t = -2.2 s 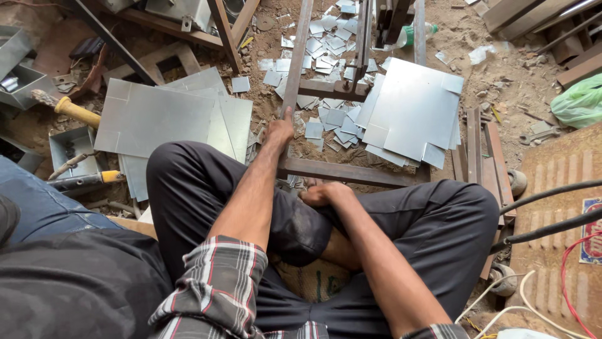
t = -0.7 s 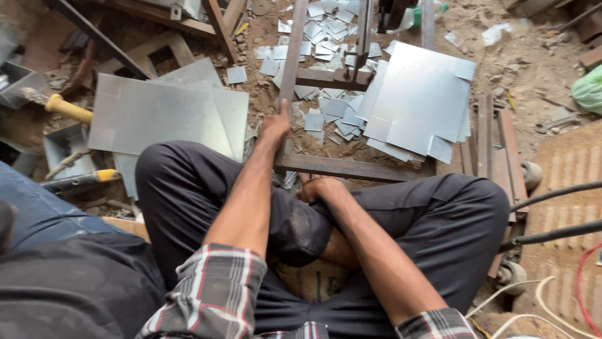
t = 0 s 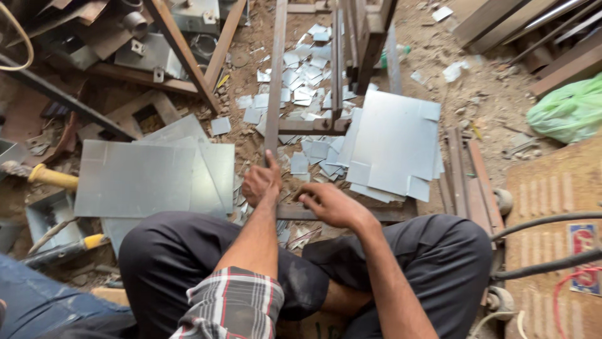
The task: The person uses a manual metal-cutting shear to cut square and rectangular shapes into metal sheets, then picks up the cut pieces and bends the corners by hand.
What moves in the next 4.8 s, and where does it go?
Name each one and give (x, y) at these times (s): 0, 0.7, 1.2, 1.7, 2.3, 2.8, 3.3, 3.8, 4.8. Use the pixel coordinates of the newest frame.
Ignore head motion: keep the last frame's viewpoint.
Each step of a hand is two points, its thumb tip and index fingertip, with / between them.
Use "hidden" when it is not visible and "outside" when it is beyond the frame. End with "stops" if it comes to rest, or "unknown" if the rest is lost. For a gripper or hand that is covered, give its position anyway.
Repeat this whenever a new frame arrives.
notched galvanized metal sheet: (395, 144) (395, 144) (395, 144) (406, 151) (407, 148) (346, 194) (304, 134) (316, 70) (313, 76)
long steel shear lever: (387, 14) (387, 14) (387, 14) (387, 14) (387, 14) (387, 14) outside outside outside
left hand: (268, 150)/(267, 179) (295, 156)/(300, 165) (339, 180)/(337, 175) (366, 169)/(354, 167) (374, 171)/(370, 168) (301, 218)/(301, 208) (276, 169)/(272, 161) (301, 96)/(288, 91) (298, 102)/(290, 95)
right hand: (301, 198)/(301, 196) (389, 197)/(382, 192) (401, 198)/(406, 181) (398, 195)/(410, 182) (410, 185)/(410, 182) (589, 14)/outside outside outside outside

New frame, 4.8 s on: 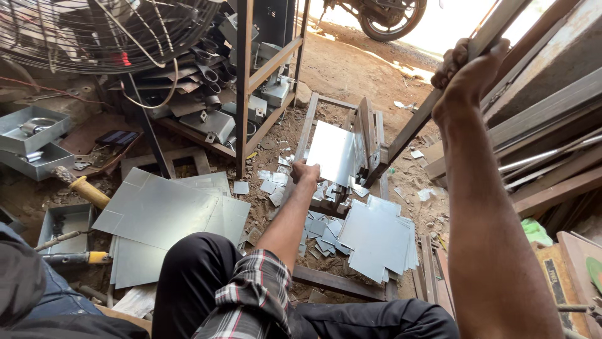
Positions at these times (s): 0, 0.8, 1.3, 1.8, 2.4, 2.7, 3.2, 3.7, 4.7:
notched galvanized metal sheet: (334, 154) (332, 154) (340, 153) (342, 155) (335, 165) (345, 162) (348, 163) stops
long steel shear lever: (450, 83) (448, 88) (456, 257) (473, 278) (445, 77) (436, 75) (438, 65) (436, 70) (432, 270)
left hand: (318, 169)/(313, 163) (316, 171)/(313, 166) (327, 166)/(312, 160) (322, 165)/(313, 166) (317, 178)/(313, 176) (327, 181)/(322, 178) (334, 176)/(330, 174) (335, 175)/(331, 173) (339, 180)/(322, 180)
right hand: (510, 38)/(465, 60) (513, 47)/(463, 68) (489, 249)/(438, 248) (482, 234)/(442, 243) (497, 35)/(459, 53) (490, 27)/(454, 45) (492, 26)/(454, 48) (496, 29)/(453, 48) (487, 168)/(443, 181)

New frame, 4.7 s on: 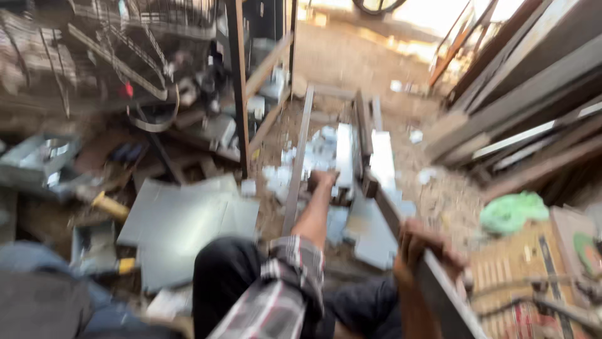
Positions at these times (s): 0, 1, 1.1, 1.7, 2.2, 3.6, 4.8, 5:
notched galvanized metal sheet: (352, 157) (330, 165) (329, 162) (327, 167) (327, 140) (327, 138) (329, 150) (349, 157)
long steel shear lever: (423, 264) (424, 76) (430, 74) (432, 60) (436, 54) (440, 59) (439, 59) (435, 57)
left hand: (342, 176)/(325, 177) (318, 177)/(313, 172) (315, 173)/(312, 168) (308, 172)/(305, 171) (307, 143)/(298, 140) (305, 140)/(300, 138) (311, 151)/(306, 150) (333, 159)/(327, 159)
right hand: (472, 167)/(433, 180) (477, 30)/(433, 58) (474, 38)/(431, 59) (444, 67)/(415, 80) (449, 67)/(417, 85) (459, 65)/(425, 82) (449, 63)/(429, 77) (450, 61)/(427, 75)

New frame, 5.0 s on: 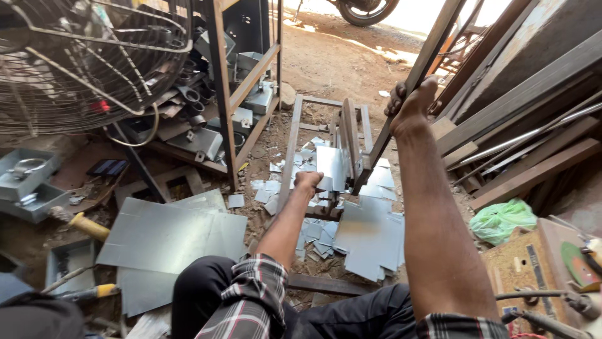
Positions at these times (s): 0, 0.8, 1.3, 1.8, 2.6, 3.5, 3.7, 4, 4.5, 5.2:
notched galvanized metal sheet: (339, 170) (361, 164) (362, 162) (364, 162) (362, 161) (365, 164) (365, 166) (366, 161) (334, 195) (317, 215)
long steel shear lever: (418, 73) (417, 78) (419, 81) (421, 81) (418, 84) (418, 242) (403, 265) (440, 134) (408, 169) (408, 169)
left hand: (322, 173)/(317, 173) (333, 163)/(327, 163) (332, 163)/(328, 164) (333, 163)/(329, 163) (333, 163)/(329, 164) (335, 165)/(327, 167) (333, 166)/(326, 168) (335, 164)/(328, 167) (303, 177)/(303, 180) (287, 217)/(281, 215)
right hand: (433, 77)/(411, 91) (435, 78)/(411, 94) (437, 77)/(413, 93) (440, 78)/(414, 94) (441, 77)/(414, 94) (425, 217)/(406, 239) (423, 240)/(397, 259) (445, 124)/(424, 142) (422, 129)/(410, 132) (358, 244)/(351, 242)

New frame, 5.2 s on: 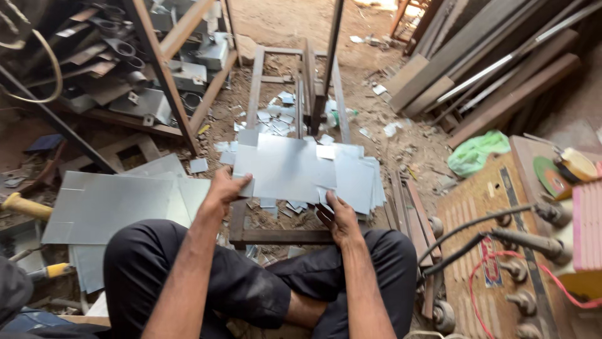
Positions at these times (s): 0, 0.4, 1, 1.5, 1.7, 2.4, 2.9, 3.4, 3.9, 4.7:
notched galvanized metal sheet: (285, 169) (260, 176) (289, 161) (267, 170) (264, 174) (266, 172) (271, 167) (258, 165) (282, 158) (238, 196)
left hand: (252, 173)/(248, 173) (224, 177)/(213, 163) (222, 138)/(254, 139) (243, 155)/(258, 151) (239, 158)/(254, 157) (237, 155)/(248, 154) (241, 151)/(254, 149) (230, 154)/(233, 154) (275, 157)/(274, 150) (282, 201)/(283, 197)
right hand: (331, 193)/(326, 193) (352, 187)/(343, 190) (364, 193)/(354, 187) (320, 196)/(316, 194) (312, 196)/(315, 193) (325, 191)/(316, 196) (331, 190)/(319, 191) (316, 193)/(314, 195) (357, 187)/(343, 183) (311, 189)/(318, 205)

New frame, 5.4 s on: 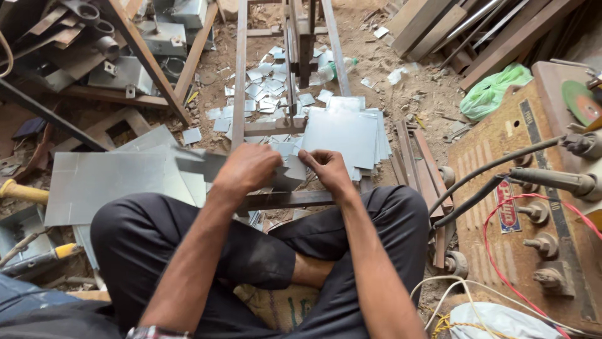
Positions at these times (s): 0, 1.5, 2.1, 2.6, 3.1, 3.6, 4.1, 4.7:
notched galvanized metal sheet: (218, 166) (258, 135) (223, 126) (232, 122) (232, 121) (251, 131) (297, 165) (290, 168)
small square metal offcut: (295, 168) (332, 142) hidden hidden hidden hidden hidden hidden
left hand: (268, 168)/(272, 166) (251, 120)/(244, 123) (179, 116)/(183, 115) (198, 119)/(205, 120) (206, 119)/(213, 129) (231, 115)/(231, 124) (260, 126)/(254, 116) (265, 115)/(259, 117)
right hand: (304, 150)/(303, 158) (328, 141)/(330, 153) (311, 154)/(295, 159) (268, 181)/(268, 181) (266, 185)/(268, 187) (311, 172)/(316, 163) (335, 154)/(324, 155) (317, 164)/(318, 159)

